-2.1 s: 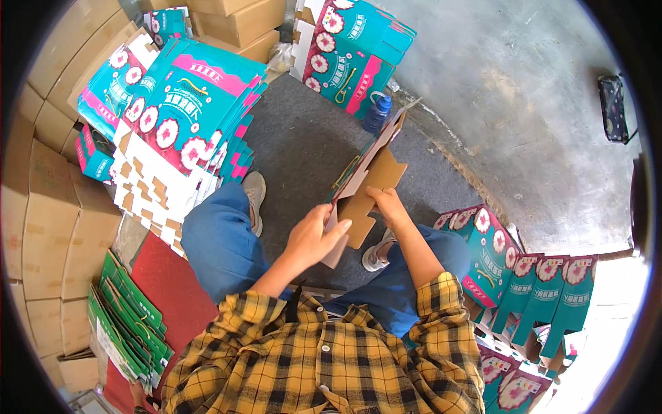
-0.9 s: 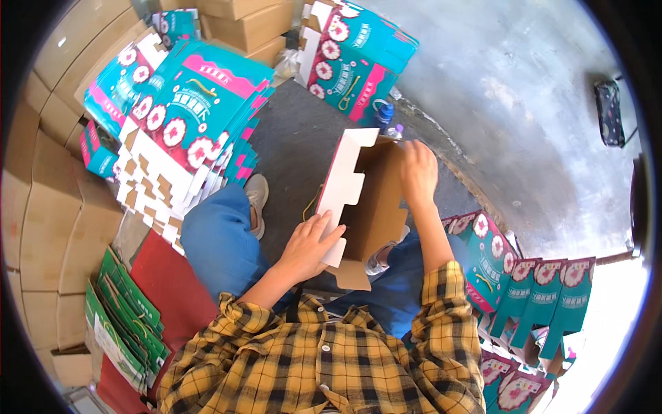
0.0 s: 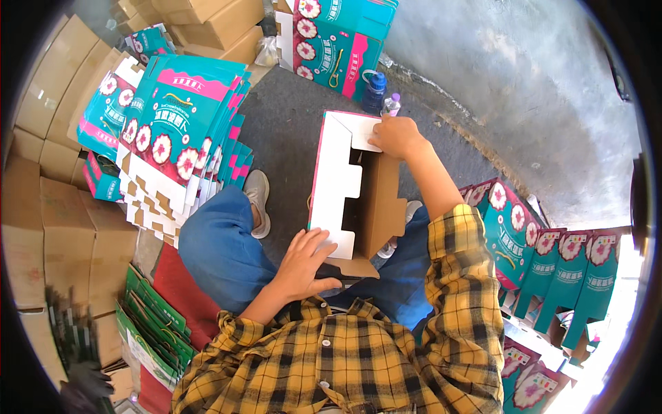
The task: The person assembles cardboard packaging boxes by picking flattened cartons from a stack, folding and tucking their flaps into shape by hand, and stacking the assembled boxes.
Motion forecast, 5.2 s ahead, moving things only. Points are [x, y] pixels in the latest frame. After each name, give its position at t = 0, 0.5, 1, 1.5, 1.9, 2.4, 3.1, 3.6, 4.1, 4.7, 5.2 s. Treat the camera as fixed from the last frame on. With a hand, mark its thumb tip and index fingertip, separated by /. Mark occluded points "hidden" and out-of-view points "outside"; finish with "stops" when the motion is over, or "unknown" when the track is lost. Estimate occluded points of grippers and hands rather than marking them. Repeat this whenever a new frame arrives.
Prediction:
teal and pink cardboard carton: [354, 188] [353, 188] [346, 179] [343, 169] [343, 171] [342, 172] [348, 186] [351, 179] [349, 193] [351, 195] [346, 198]
left hand: [339, 274]/[335, 238] [371, 261]/[371, 236] [322, 227]/[317, 217] [326, 209]/[315, 183] [330, 213]/[319, 189] [262, 177]/[261, 174] [272, 188]/[288, 184] [258, 191]/[278, 183] [282, 196]/[286, 193] [306, 206]/[291, 198] [292, 209]/[290, 205]
right hand: [368, 141]/[380, 133] [381, 138]/[385, 133] [410, 157]/[421, 167] [379, 183]/[371, 156] [380, 189]/[370, 167] [411, 132]/[409, 131] [414, 150]/[401, 152] [418, 149]/[411, 137] [399, 167]/[404, 170] [393, 146]/[399, 156] [388, 188]/[386, 153]

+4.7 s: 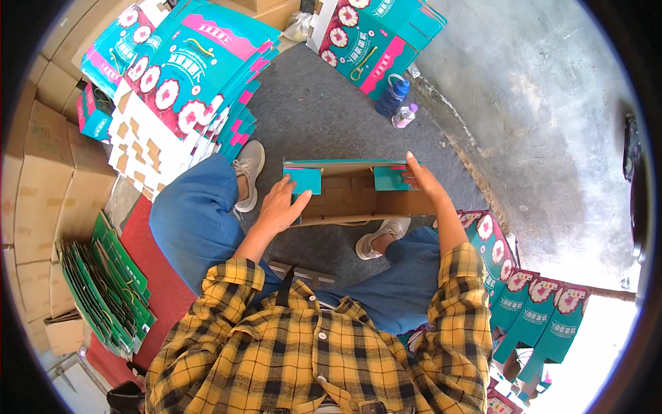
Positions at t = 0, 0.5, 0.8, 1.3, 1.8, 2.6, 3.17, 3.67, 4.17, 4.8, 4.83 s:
teal and pink cardboard carton: [354, 191] [349, 193] [345, 190] [350, 193] [347, 193] [426, 155] [496, 271] stops
left hand: [309, 191]/[292, 179] [292, 191]/[289, 186] [298, 188]/[284, 178] [306, 207]/[281, 177] [302, 199]/[284, 175] [366, 166]/[358, 148] [455, 286]/[465, 256] [465, 286]/[476, 254] [389, 307]/[409, 291] [383, 306]/[408, 294] [383, 307]/[408, 294]
right hand: [407, 155]/[406, 165] [389, 194]/[395, 159] [386, 192]/[387, 161] [403, 183]/[411, 159] [393, 218]/[399, 194] [485, 176]/[498, 169] [499, 328]/[495, 322] [467, 320]/[471, 333] [409, 292]/[425, 289] [403, 289]/[412, 274] [402, 286]/[412, 271]

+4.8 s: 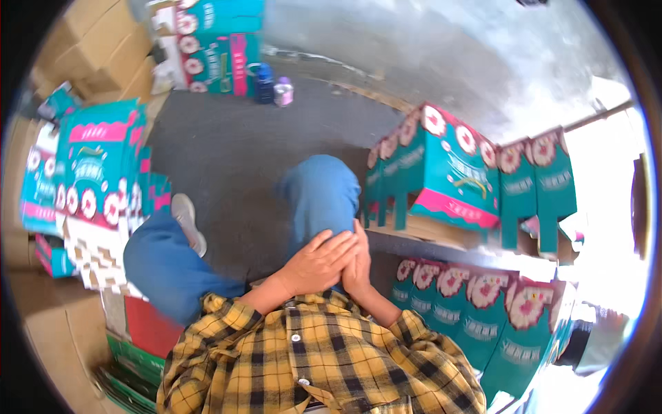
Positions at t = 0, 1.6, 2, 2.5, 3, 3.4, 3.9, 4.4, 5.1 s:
teal and pink cardboard carton: [93, 178] [93, 178] [93, 178] [96, 190] [83, 189] [75, 198] [233, 181] [247, 184] [234, 208]
left hand: [343, 268]/[357, 244] [149, 293]/[122, 282] [131, 228]/[134, 222] [121, 218]/[130, 209] [96, 214]/[101, 207] [121, 220]/[112, 211] [277, 246]/[260, 220] [268, 234]/[252, 213] [199, 257]/[171, 215]
right hand: [352, 239]/[357, 221] [314, 199]/[307, 182] [309, 193]/[302, 179] [310, 192]/[304, 179] [310, 191]/[304, 178] [290, 172]/[286, 154] [265, 133]/[257, 143] [286, 169]/[280, 166] [246, 139]/[243, 141]

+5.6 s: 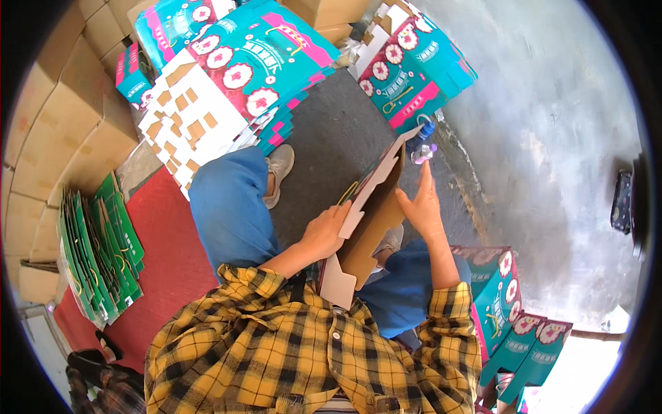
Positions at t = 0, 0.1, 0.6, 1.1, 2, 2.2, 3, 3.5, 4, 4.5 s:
teal and pink cardboard carton: [367, 217] [369, 219] [398, 200] [402, 199] [398, 198] [395, 199] [392, 194] [391, 194] [388, 196] [376, 198]
left hand: [344, 222]/[347, 198] [345, 220]/[348, 198] [337, 229]/[342, 202] [336, 241]/[362, 221] [359, 261]/[366, 235] [359, 256]/[375, 238] [336, 233]/[338, 218] [346, 234]/[351, 209] [346, 235]/[350, 211] [287, 175]/[291, 177]
right hand: [400, 187]/[422, 158] [400, 199]/[408, 180] [443, 170]/[438, 160] [429, 161]/[430, 139] [428, 159]/[422, 148] [420, 166]/[414, 163] [415, 175]/[414, 189] [391, 218]/[394, 185] [391, 221]/[394, 198] [430, 164]/[426, 168]

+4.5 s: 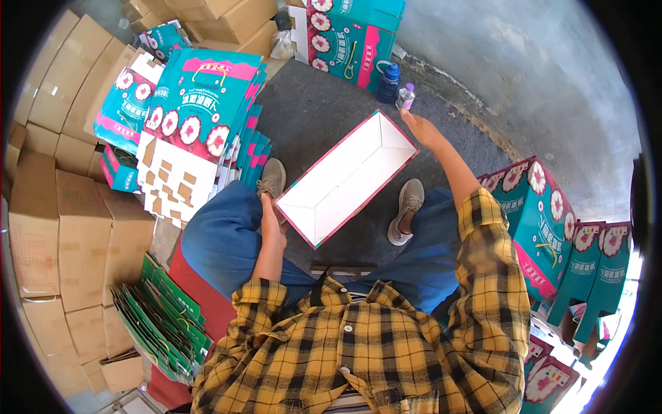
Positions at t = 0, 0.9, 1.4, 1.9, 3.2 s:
teal and pink cardboard carton: [345, 178] [335, 143] [353, 187] stops
left hand: [268, 192]/[277, 190] [263, 196]/[273, 186] [285, 213]/[287, 207] [288, 201]/[282, 193] [321, 210]/[308, 199]
right hand: [398, 110]/[402, 114] [423, 109]/[411, 126] [401, 137]/[397, 144] [382, 150]/[388, 144] [379, 130]/[384, 142]

